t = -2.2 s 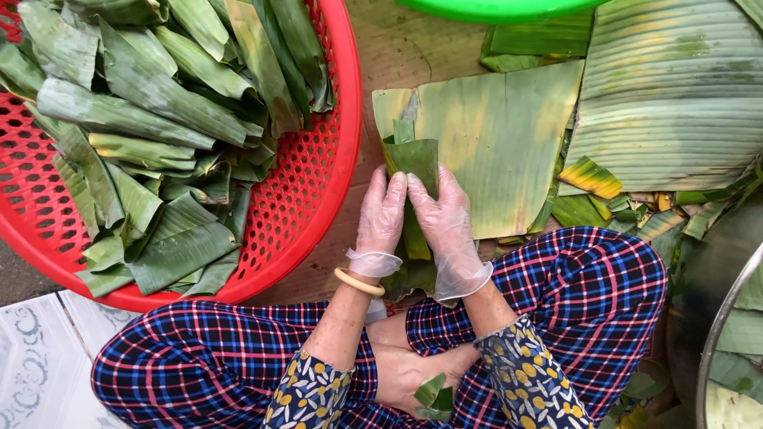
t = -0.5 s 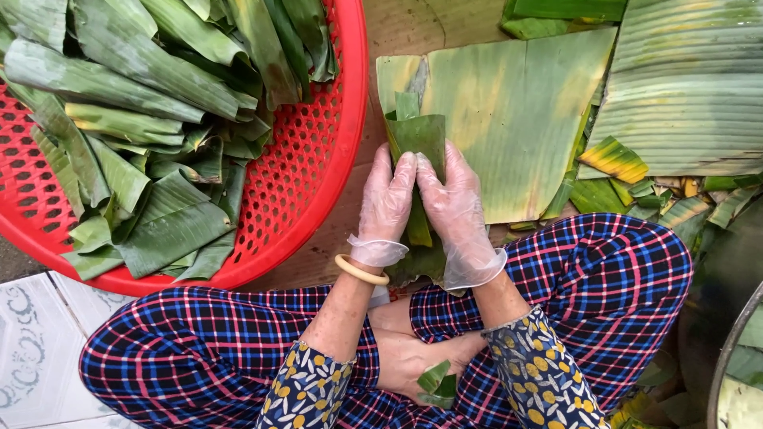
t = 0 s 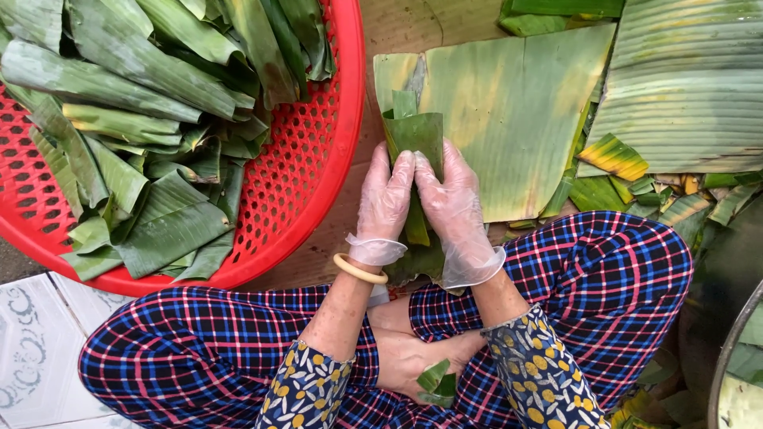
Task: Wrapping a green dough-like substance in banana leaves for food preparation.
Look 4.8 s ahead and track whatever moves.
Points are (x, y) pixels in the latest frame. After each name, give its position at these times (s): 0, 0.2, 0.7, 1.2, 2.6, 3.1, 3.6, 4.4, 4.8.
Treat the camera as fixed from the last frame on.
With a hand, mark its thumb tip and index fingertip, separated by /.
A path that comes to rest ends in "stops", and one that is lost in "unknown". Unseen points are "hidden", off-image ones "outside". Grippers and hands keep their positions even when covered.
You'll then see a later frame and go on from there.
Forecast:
yellow-green banana leaf wrap: (469, 131) (468, 131) (464, 127) (455, 124) (461, 125) (437, 148) (415, 162) (446, 140) (367, 165)
left hand: (415, 153)/(397, 135) (414, 155)/(399, 135) (412, 155)/(399, 135) (400, 154)/(388, 137) (411, 155)/(402, 121) (436, 179)/(418, 151) (431, 197)/(423, 158) (411, 167)/(406, 146) (397, 161)/(395, 141)
right hand: (417, 160)/(417, 139) (415, 160)/(414, 142) (416, 160)/(413, 145) (412, 159)/(421, 139) (410, 162)/(416, 147) (449, 179)/(528, 93) (444, 206)/(470, 132) (442, 203)/(450, 200) (390, 258)/(393, 215)

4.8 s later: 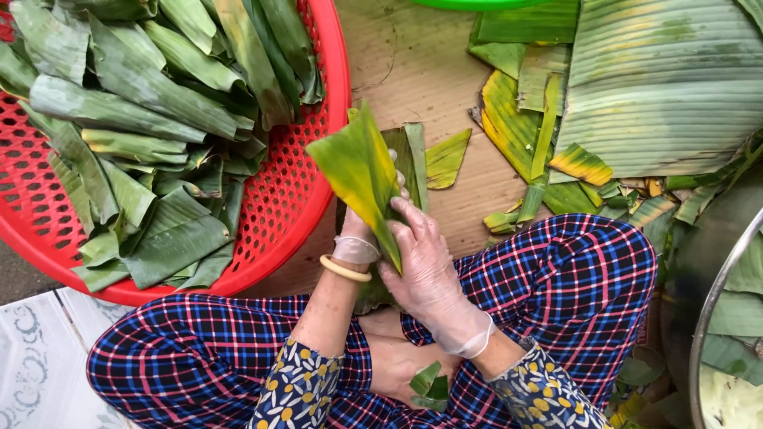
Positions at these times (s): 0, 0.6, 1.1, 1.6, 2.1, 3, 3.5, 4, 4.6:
yellow-green banana leaf wrap: (364, 179) (353, 167) (361, 175) (361, 175) (363, 172) stops
right hand: (386, 264)/(387, 223) (392, 253)/(385, 198) (388, 237)/(394, 186) (389, 240)/(395, 189) (397, 239)/(392, 193) (401, 244)/(393, 192) stops

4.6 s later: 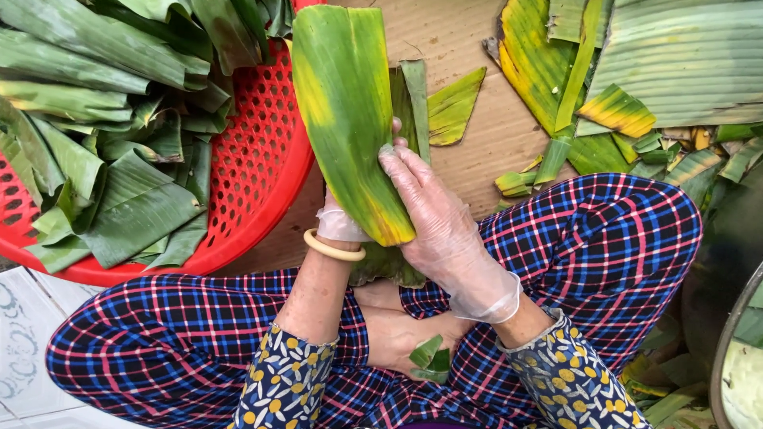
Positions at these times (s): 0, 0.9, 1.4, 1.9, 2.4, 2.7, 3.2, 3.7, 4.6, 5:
yellow-green banana leaf wrap: (348, 122) (317, 131) (343, 130) (394, 130) (361, 115) (338, 126) (345, 132) (375, 108) (418, 179) outside
left hand: (378, 128)/(375, 110) (375, 123)/(371, 104) (374, 125)/(370, 103) (385, 129)/(381, 110) (392, 125)/(389, 112) (369, 112)/(371, 118) (351, 117)/(363, 109) (422, 177)/(393, 116) (417, 162)/(413, 117) outside
right hand: (391, 211)/(380, 151) (372, 201)/(368, 154) (401, 212)/(390, 145) (415, 205)/(407, 188) (403, 218)/(420, 154) (426, 184)/(422, 170) (409, 203)/(406, 189) (419, 178)/(429, 137) (490, 184)/(489, 134) (506, 106)/(471, 59)

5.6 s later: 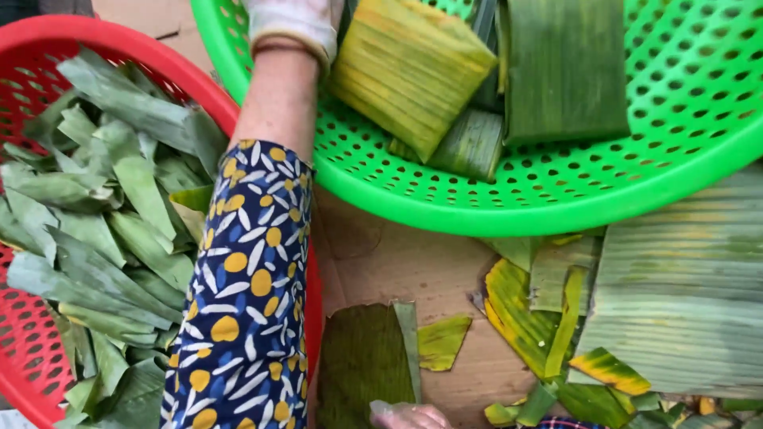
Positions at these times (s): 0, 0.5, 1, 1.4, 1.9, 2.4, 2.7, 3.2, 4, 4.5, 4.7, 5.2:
large ribbed banana leaf: (680, 298) (680, 298) (680, 298) (680, 298) (709, 223) (432, 235) (462, 235) (472, 241) (472, 241) (472, 241) (472, 241) (453, 251)
small dark green leaf packet: hidden hidden hidden hidden hidden hidden hidden (54, 304) outside outside outside outside
left hand: (312, 5)/(303, 3) (145, 163)/(151, 144) (155, 302)/(152, 272) (288, 330)/(297, 299) (590, 209)/(568, 186) (377, 310)/(365, 297) (286, 352)/(291, 332) (85, 260)/(93, 280) (13, 275)/(29, 269) (423, 255)/(435, 228) (417, 226)/(422, 190) (361, 282)/(368, 238)
right hand: (402, 428)/(390, 395) (373, 391)/(362, 336) (474, 341)/(478, 290) (544, 309)/(582, 242) (561, 315)/(563, 288) (423, 345)/(412, 306) (437, 343)/(442, 332) (496, 298)/(506, 275) (482, 315)/(488, 289) (495, 320)/(499, 303) (506, 325)/(527, 314) (511, 275)/(514, 262)

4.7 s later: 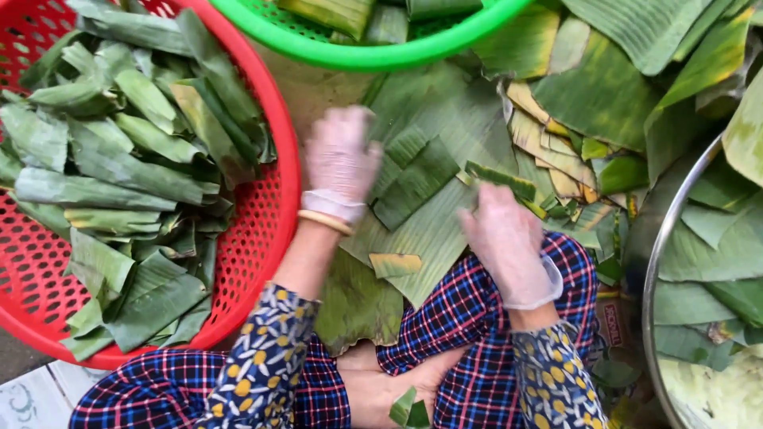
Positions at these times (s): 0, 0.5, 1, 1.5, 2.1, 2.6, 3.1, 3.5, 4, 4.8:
large ribbed banana leaf: (435, 179) (411, 182) (429, 180) (419, 181) (423, 184) (398, 181) (366, 207) (373, 223) (407, 228) (430, 310)
black scissors: hidden hidden hidden hidden hidden hidden hidden hidden (569, 400) (575, 345)
small yellow-orange leaf scrap: (395, 265) (395, 265) (398, 266) (536, 402) hidden hidden hidden hidden hidden hidden
left hand: (373, 154)/(370, 119) (336, 212)/(334, 170) (337, 213)/(337, 186) (344, 225)/(345, 184) (382, 226)/(362, 176) (399, 222)/(383, 193) (375, 280)/(380, 241) (371, 288)/(376, 250) (374, 294)/(392, 243) (382, 357)/(416, 331)
right hand: (461, 213)/(476, 202) (455, 169)/(454, 156) (465, 277)/(437, 223) (554, 411)/(551, 408) (432, 210)/(452, 152) (411, 230)/(423, 171) (562, 412)/(570, 381) outside/(572, 424) (573, 418)/(554, 400) (591, 419)/(564, 339)

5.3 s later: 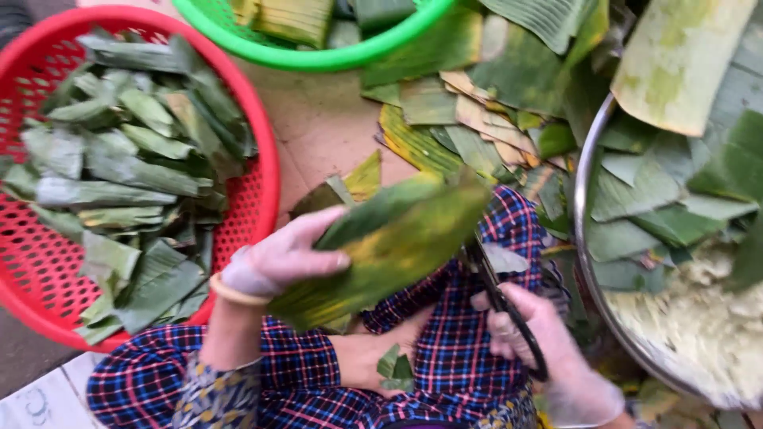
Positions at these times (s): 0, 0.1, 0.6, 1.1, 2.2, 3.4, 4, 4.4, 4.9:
large ribbed banana leaf: (387, 250) (393, 223) (355, 278) (208, 144) (294, 163) (371, 191) (349, 254) (367, 182) (363, 222)
black scissors: (495, 292) (484, 281) (491, 296) (414, 298) (490, 190) (478, 158) stops
left hand: (347, 269)/(377, 227) (352, 255)/(374, 204) (301, 293)/(332, 278) (257, 155)/(260, 133) (333, 192)/(307, 174) (348, 206)/(341, 174) (346, 251)/(360, 196) (323, 189)/(347, 173) (353, 234)/(360, 206)
right hand: (499, 317)/(481, 302) (495, 305)/(465, 297) (526, 363)/(480, 302) (430, 329)/(404, 300) (472, 207)/(469, 211) (365, 203)/(376, 185) (377, 229)/(345, 212) (399, 226)/(386, 213) (380, 182)/(341, 181)

